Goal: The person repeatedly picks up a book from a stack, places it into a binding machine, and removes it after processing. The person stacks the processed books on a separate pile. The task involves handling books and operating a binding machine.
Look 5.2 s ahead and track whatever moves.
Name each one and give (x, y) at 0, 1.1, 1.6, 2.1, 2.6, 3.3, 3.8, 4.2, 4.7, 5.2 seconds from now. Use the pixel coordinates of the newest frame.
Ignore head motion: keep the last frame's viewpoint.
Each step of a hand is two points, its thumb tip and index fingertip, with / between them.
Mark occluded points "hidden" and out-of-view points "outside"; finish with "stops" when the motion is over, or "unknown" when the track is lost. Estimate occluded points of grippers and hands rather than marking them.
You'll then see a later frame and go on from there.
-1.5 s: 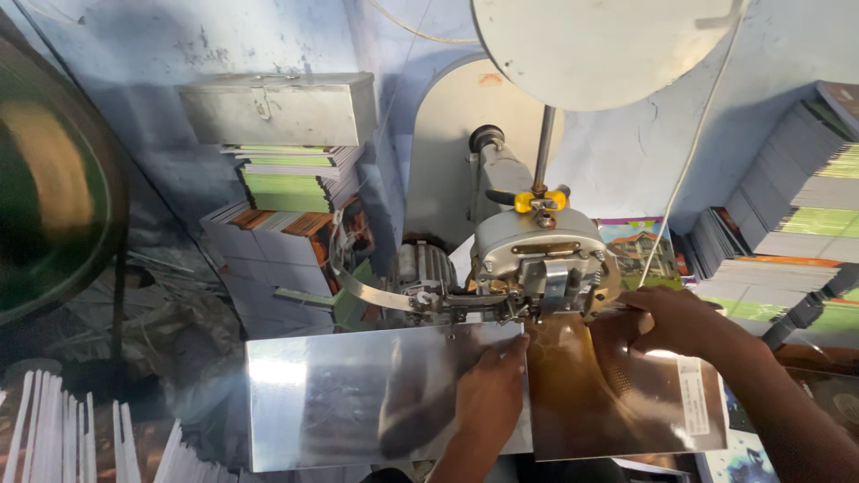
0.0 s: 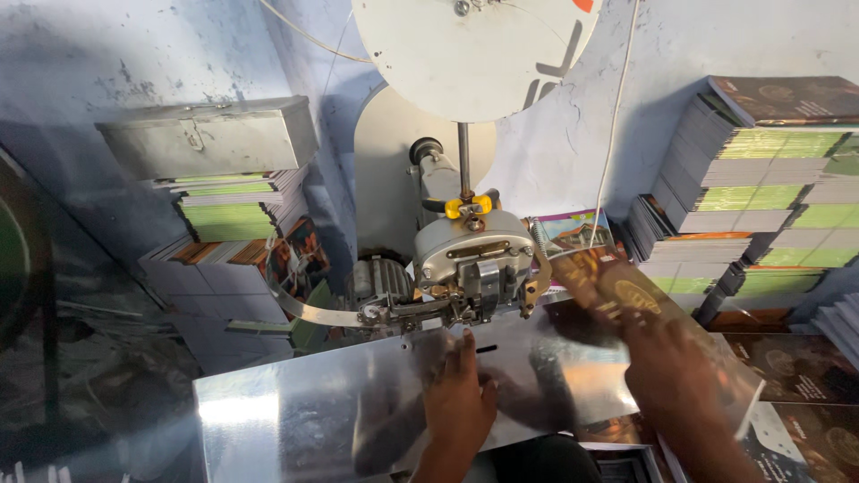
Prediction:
brown noteX notebook: (651, 335) (626, 345) (635, 352) (783, 359) (705, 383) (610, 428) stops
left hand: (492, 385)/(464, 331) (603, 397)/(602, 376) (600, 404)/(599, 381) (529, 377)/(518, 350) (529, 381)/(519, 351) (530, 380)/(518, 349) (533, 389)/(527, 354) (515, 405)/(504, 362) (428, 414)/(408, 365) (359, 449)/(333, 402)
right hand: (644, 357)/(632, 312) (658, 380)/(687, 357) (712, 429)/(704, 410) (826, 442)/(820, 419) (747, 423)/(754, 405) (687, 409)/(702, 421) (629, 368)/(650, 340) (562, 375)/(570, 340) (490, 391)/(488, 353) (398, 392)/(384, 357)

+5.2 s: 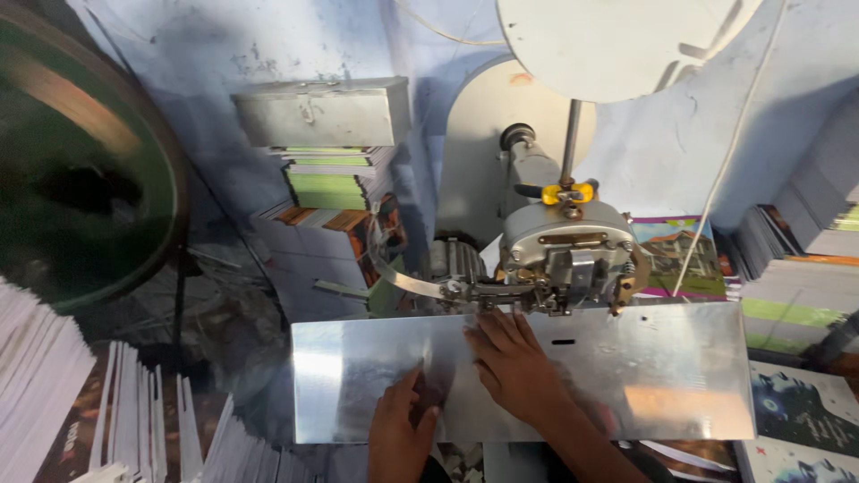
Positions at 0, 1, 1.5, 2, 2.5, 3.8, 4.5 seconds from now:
brown noteX notebook: hidden outside outside outside outside (277, 411) (395, 404)
left hand: (433, 414)/(414, 366) (163, 417)/(129, 383) outside outside outside (245, 454)/(246, 420) (361, 339)/(359, 322)
right hand: (478, 369)/(468, 333) (427, 349)/(439, 310) (426, 352)/(436, 311) (425, 351)/(435, 311) (418, 349)/(425, 310) (371, 393)/(357, 368) (483, 393)/(472, 373)

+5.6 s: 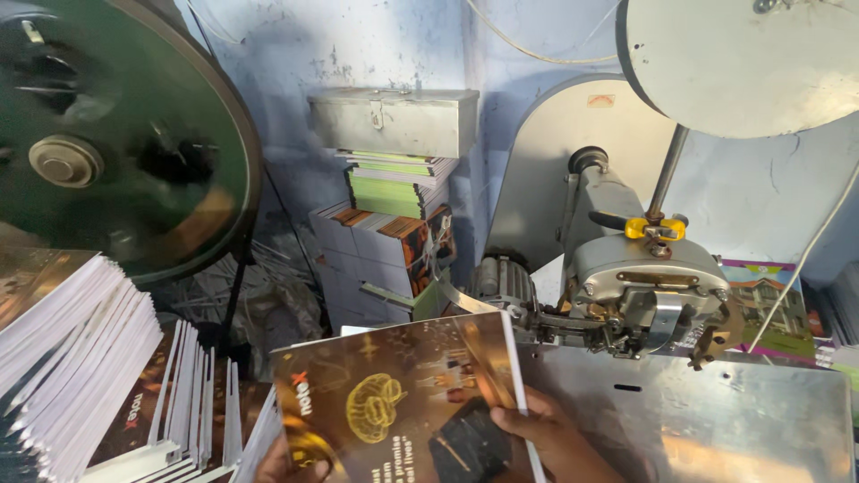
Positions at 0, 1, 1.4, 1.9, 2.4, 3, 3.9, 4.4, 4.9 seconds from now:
brown noteX notebook: (400, 409) (336, 407) (335, 363) (387, 385) (418, 396) (428, 399) (506, 406) (545, 412) (565, 418)
left hand: (326, 461)/(318, 417) (245, 433)/(242, 407) (176, 387)/(242, 375) (292, 361)/(295, 356) (345, 347)/(336, 336) (353, 349)/(345, 348) (427, 356)/(419, 360) (464, 361)/(450, 363) (480, 366)/(467, 368)
right hand: (497, 413)/(474, 385) (454, 468)/(438, 447) (431, 426)/(412, 405) (468, 386)/(455, 379) (499, 365)/(514, 367) (508, 368)/(523, 370) (595, 376)/(596, 383) (637, 378)/(645, 390) (659, 392)/(663, 348)

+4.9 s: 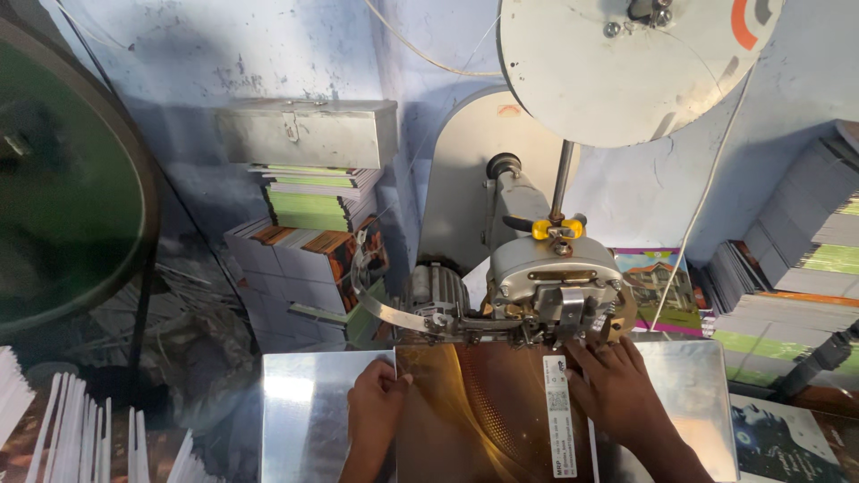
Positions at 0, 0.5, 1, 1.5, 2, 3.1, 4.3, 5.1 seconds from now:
brown noteX notebook: (490, 416) (495, 417) (506, 416) (530, 414) (549, 413) (601, 412) (626, 416) (668, 414)
left hand: (407, 377)/(394, 381) (411, 378)/(398, 384) (419, 383)/(413, 360) (450, 376)/(451, 358) (465, 377)/(466, 357) (506, 389)/(510, 362) (526, 403)/(530, 358) (567, 433)/(524, 366)
right hand: (570, 377)/(570, 335) (574, 379)/(574, 340) (579, 381)/(580, 339) (585, 370)/(590, 336) (571, 373)/(572, 334) (564, 362)/(563, 338) (585, 364)/(590, 351) (659, 378)/(651, 318)

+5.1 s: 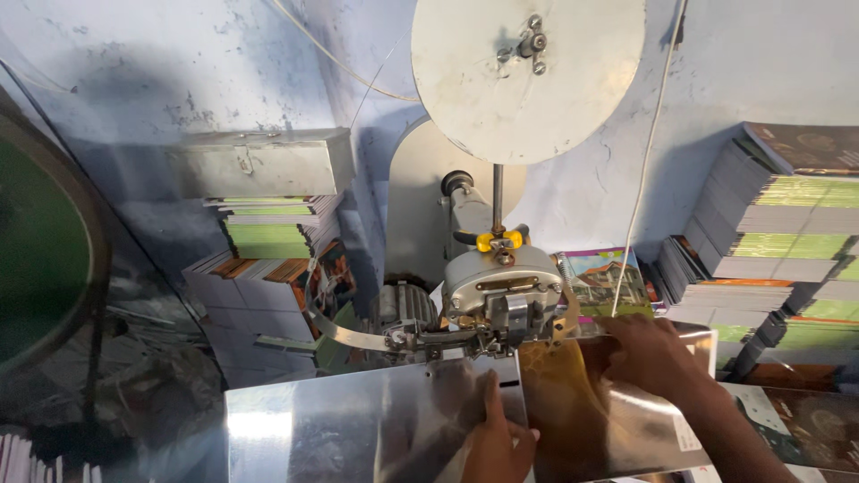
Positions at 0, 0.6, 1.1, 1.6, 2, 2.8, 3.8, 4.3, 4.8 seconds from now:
brown noteX notebook: (620, 405) (706, 375) (695, 341) (686, 368) (663, 362) (756, 417) (710, 416) (633, 482) (633, 482)
left hand: (530, 435)/(485, 375) (646, 482)/(638, 441) (718, 429)/(703, 374) (649, 412)/(656, 383) (596, 375)/(611, 350) (628, 413)/(622, 385) (552, 421)/(556, 412) stops
right hand: (609, 372)/(597, 316) (715, 366)/(719, 350) (707, 391)/(712, 353) (651, 461)/(653, 402) (710, 443)/(753, 402) outside (710, 472)/(705, 465) (704, 475)/outside (643, 394)/(653, 369)

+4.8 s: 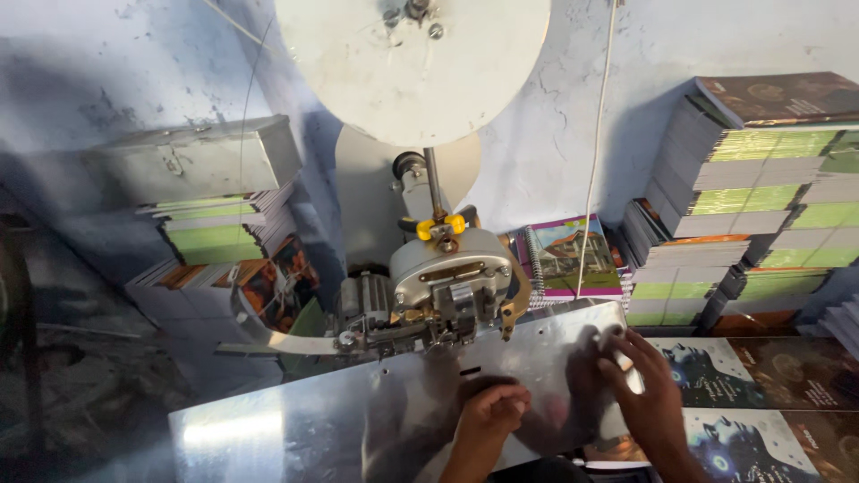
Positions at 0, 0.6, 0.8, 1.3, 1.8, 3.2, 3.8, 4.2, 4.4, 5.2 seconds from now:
left hand: (519, 405)/(525, 395) (461, 429)/(454, 383) (418, 436)/(404, 387) (404, 441)/(386, 395) (363, 453)/(324, 420) outside outside outside outside outside
right hand: (605, 367)/(615, 340) (554, 376)/(563, 336) (555, 376)/(563, 335) (449, 413)/(443, 375) (378, 416)/(358, 382) (300, 418)/(303, 373) (299, 416)/(301, 371) (297, 416)/(299, 371) (296, 416)/(299, 371) outside

